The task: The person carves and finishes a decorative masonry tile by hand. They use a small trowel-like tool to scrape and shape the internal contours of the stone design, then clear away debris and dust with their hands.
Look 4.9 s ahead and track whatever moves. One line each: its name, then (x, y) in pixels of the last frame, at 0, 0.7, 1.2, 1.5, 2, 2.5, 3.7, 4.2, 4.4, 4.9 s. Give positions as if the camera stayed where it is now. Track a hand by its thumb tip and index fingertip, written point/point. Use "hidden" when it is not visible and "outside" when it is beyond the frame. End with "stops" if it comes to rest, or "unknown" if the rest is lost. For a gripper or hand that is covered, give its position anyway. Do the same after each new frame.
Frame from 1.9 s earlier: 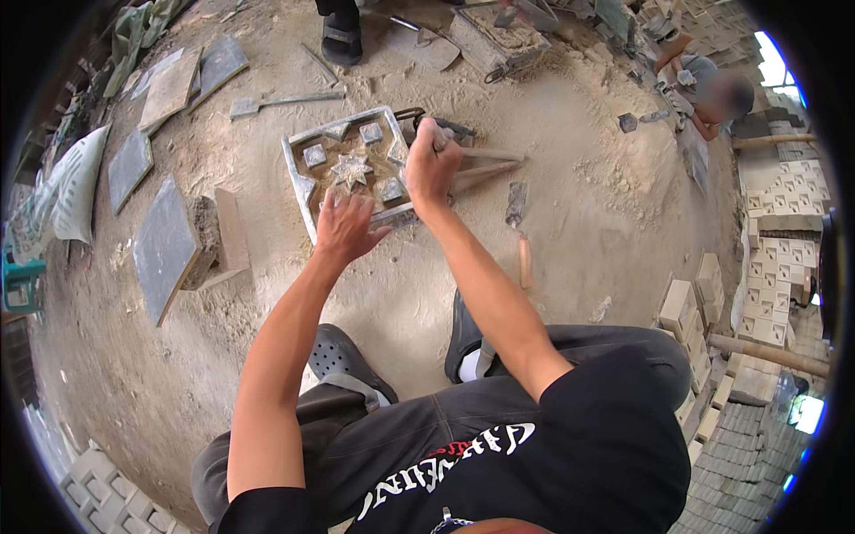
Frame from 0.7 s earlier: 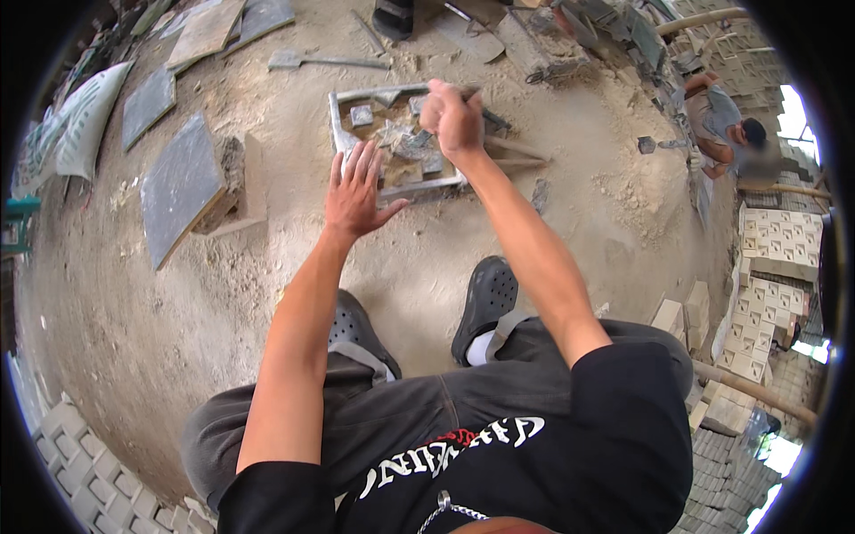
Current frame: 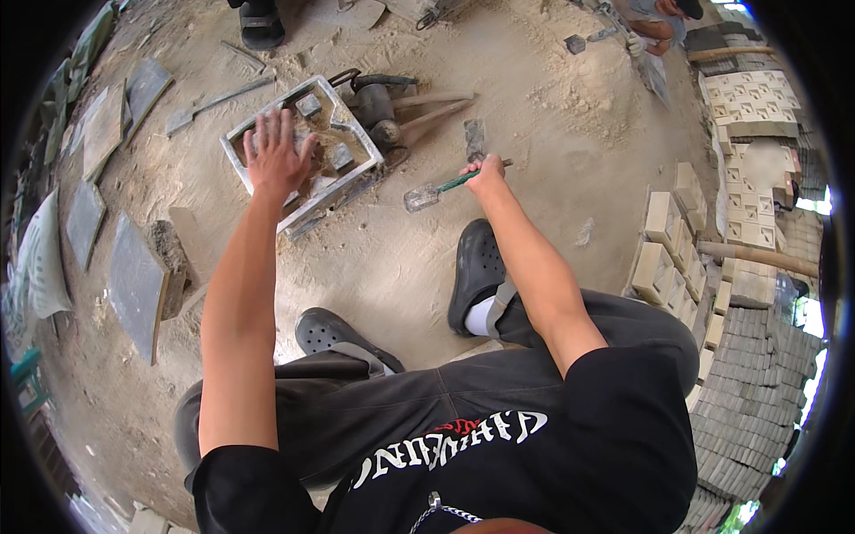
wooden-handled trowel: (476, 147) (521, 166) (606, 127) (611, 120) (597, 74) (599, 86) (317, 159) (325, 146) (331, 144) (341, 132)
left hand: (310, 142)/(285, 112) (338, 152)/(310, 121) (329, 158)/(301, 126) (324, 164)/(300, 131) (328, 164)/(302, 128) (305, 161)/(263, 142) (264, 169)/(241, 150) (266, 165)/(242, 146) stops
right hand: (485, 157)/(481, 160) (489, 192)/(502, 192) (570, 161)/(573, 148) (574, 152)/(578, 145) (573, 100)/(574, 99) (570, 113)/(577, 104) (373, 143)/(342, 124) (378, 140)/(347, 124) (377, 142)/(346, 133) (384, 128)/(347, 127)

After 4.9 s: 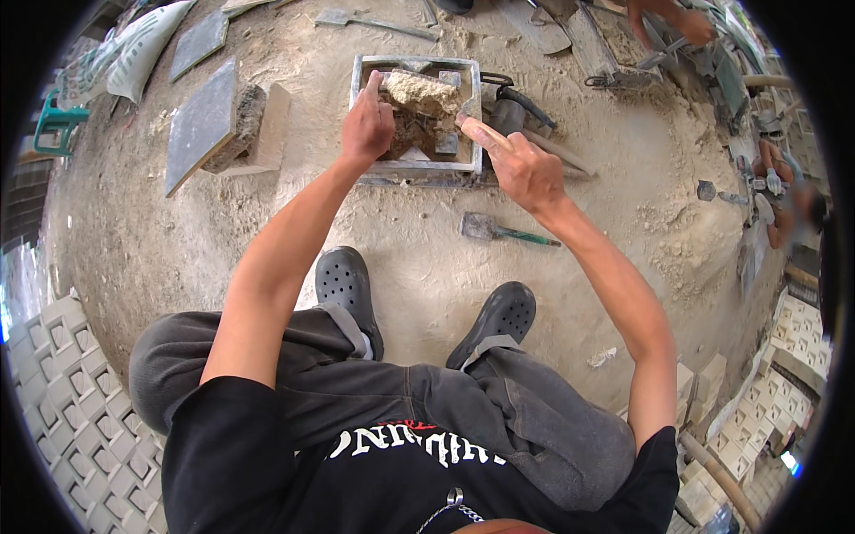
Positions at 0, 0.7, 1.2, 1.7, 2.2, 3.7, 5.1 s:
wooden-handled trowel: (462, 120) (500, 106) (510, 123) (628, 243) (673, 230) (616, 195) (462, 99)
left hand: (382, 102)/(377, 73) (421, 117)/(410, 84) (427, 153)/(421, 108) (434, 145)/(420, 95) (443, 141)/(443, 96) (392, 107)/(388, 55) (429, 96)/(384, 41)
right hand: (503, 147)/(472, 123) (528, 147)/(515, 113) (534, 165)/(528, 130) (623, 261)/(632, 254) (674, 233)/(670, 237) (615, 230)/(628, 214) (489, 132)/(466, 100)

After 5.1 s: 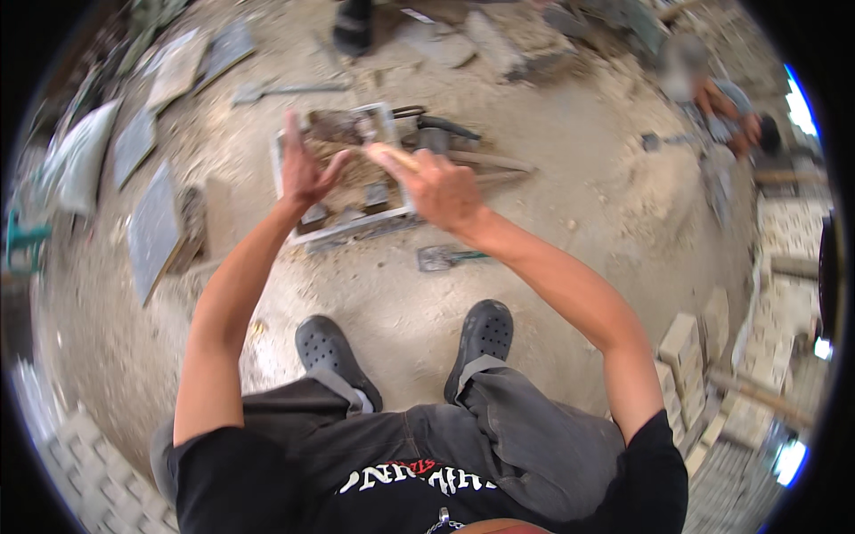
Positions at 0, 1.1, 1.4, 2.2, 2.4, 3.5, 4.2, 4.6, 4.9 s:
wooden-handled trowel: (374, 150) (631, 228) (632, 195) (623, 214) (607, 217) (347, 142) (413, 136) (434, 133) (449, 137)
left hand: (346, 153)/(290, 114) (321, 166)/(294, 137) (323, 162)/(291, 134) (377, 220)/(347, 178) (380, 202)/(355, 161) (328, 174)/(277, 130) (369, 162)/(329, 123) (387, 140)/(353, 110) (371, 131)/(320, 114)
right hand: (409, 171)/(377, 150) (632, 236)/(632, 237) (638, 200)/(635, 201) (624, 225)/(630, 221) (609, 242)/(615, 234) (385, 160)/(360, 139) (451, 166)/(434, 144) (466, 172)/(457, 143) (476, 176)/(471, 145)

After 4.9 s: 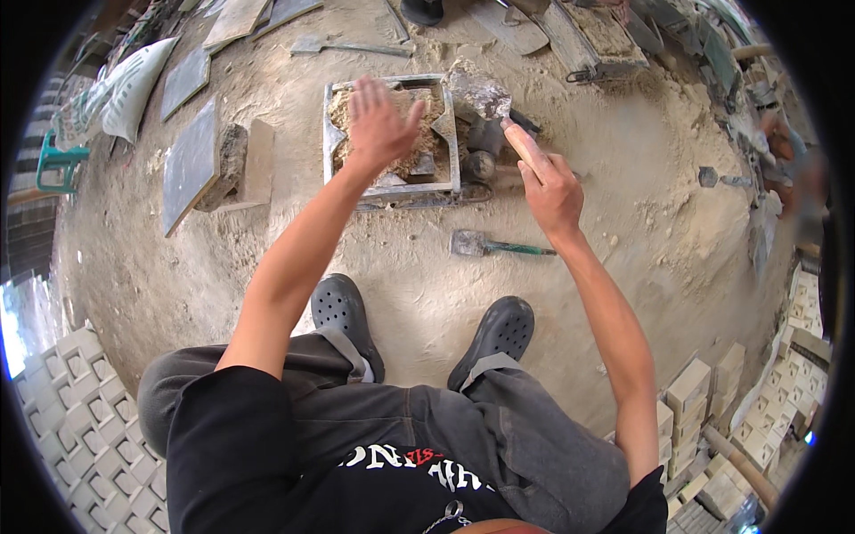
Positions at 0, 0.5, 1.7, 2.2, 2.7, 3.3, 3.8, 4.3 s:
wooden-handled trowel: (505, 121) (507, 132) (676, 216) (652, 225) (552, 162) (459, 138) (471, 128) (470, 141)
left hand: (424, 101)/(375, 76) (454, 109)/(412, 73) (446, 196)/(435, 142) (385, 201)/(368, 152) (419, 192)/(379, 124) (427, 181)/(363, 129) (462, 173)/(416, 125) (420, 198)/(420, 158)
right hand: (525, 167)/(526, 134) (525, 179)/(529, 147) (680, 212)/(677, 224) (649, 248)/(657, 240) (575, 201)/(580, 176) (504, 161)/(484, 145) (508, 162)/(497, 139) (508, 174)/(500, 150)

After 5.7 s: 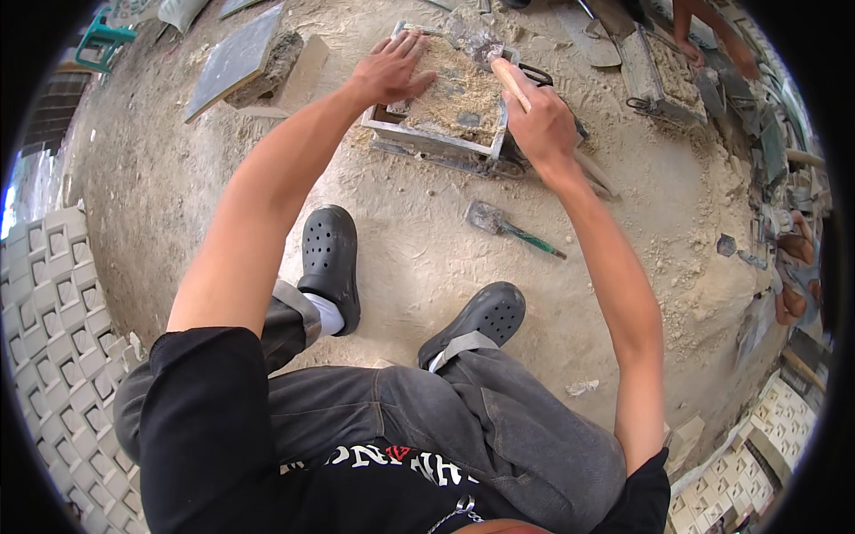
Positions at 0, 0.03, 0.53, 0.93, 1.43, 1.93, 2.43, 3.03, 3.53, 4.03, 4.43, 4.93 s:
wooden-handled trowel: (494, 60) (497, 61) (478, 51) (464, 87) (447, 118) (527, 94) (533, 124) (623, 169) (683, 283) (690, 284) (682, 295) (618, 202)
left hand: (435, 73)/(423, 33) (433, 72)/(421, 33) (418, 129)/(411, 90) (359, 60)/(350, 44) (382, 124)/(361, 82) (442, 139)/(439, 98) (401, 143)/(394, 95) (476, 119)/(470, 70) (499, 135)/(517, 97) (421, 141)/(437, 91) (418, 83)/(427, 40) (456, 46)/(461, 22)
right hand: (512, 96)/(511, 63) (513, 97)/(512, 65) (501, 86)/(493, 56) (489, 124)/(477, 92) (477, 159)/(465, 130) (550, 140)/(549, 112) (555, 159)/(561, 138) (632, 202)/(630, 195) (687, 282)/(681, 294) (690, 288)/(687, 294) (674, 316)/(678, 315) (620, 250)/(633, 233)

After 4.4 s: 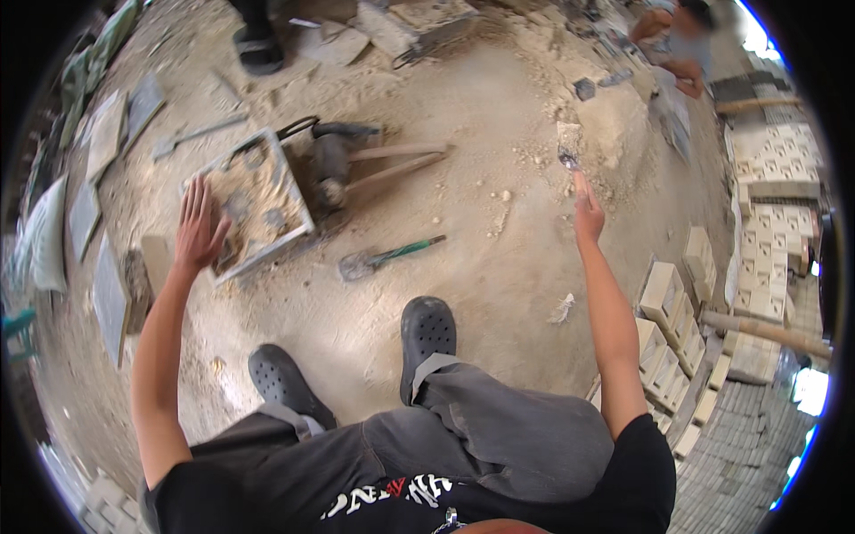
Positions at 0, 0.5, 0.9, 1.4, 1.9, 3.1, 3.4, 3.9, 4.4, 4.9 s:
wooden-handled trowel: (576, 170) (433, 168) (279, 211) (263, 187) (389, 219) (579, 168) (563, 179) (386, 178) (274, 223) (361, 182)
left hand: (226, 217)/(206, 180) (229, 162)/(220, 138) (224, 136)/(239, 136) (202, 148)/(219, 144) (289, 174)/(237, 144) (269, 237)/(252, 191) (241, 281)/(223, 232) (240, 296)/(220, 240) (249, 273)/(209, 219) (263, 256)/(240, 201)
right hand: (583, 192)/(588, 186) (465, 205)/(468, 179) (311, 217)/(310, 201) (302, 187)/(298, 183) (434, 243)/(422, 229) (585, 168)/(586, 179) (570, 197)/(574, 193) (423, 205)/(417, 181) (323, 231)/(288, 228) (407, 213)/(388, 186)

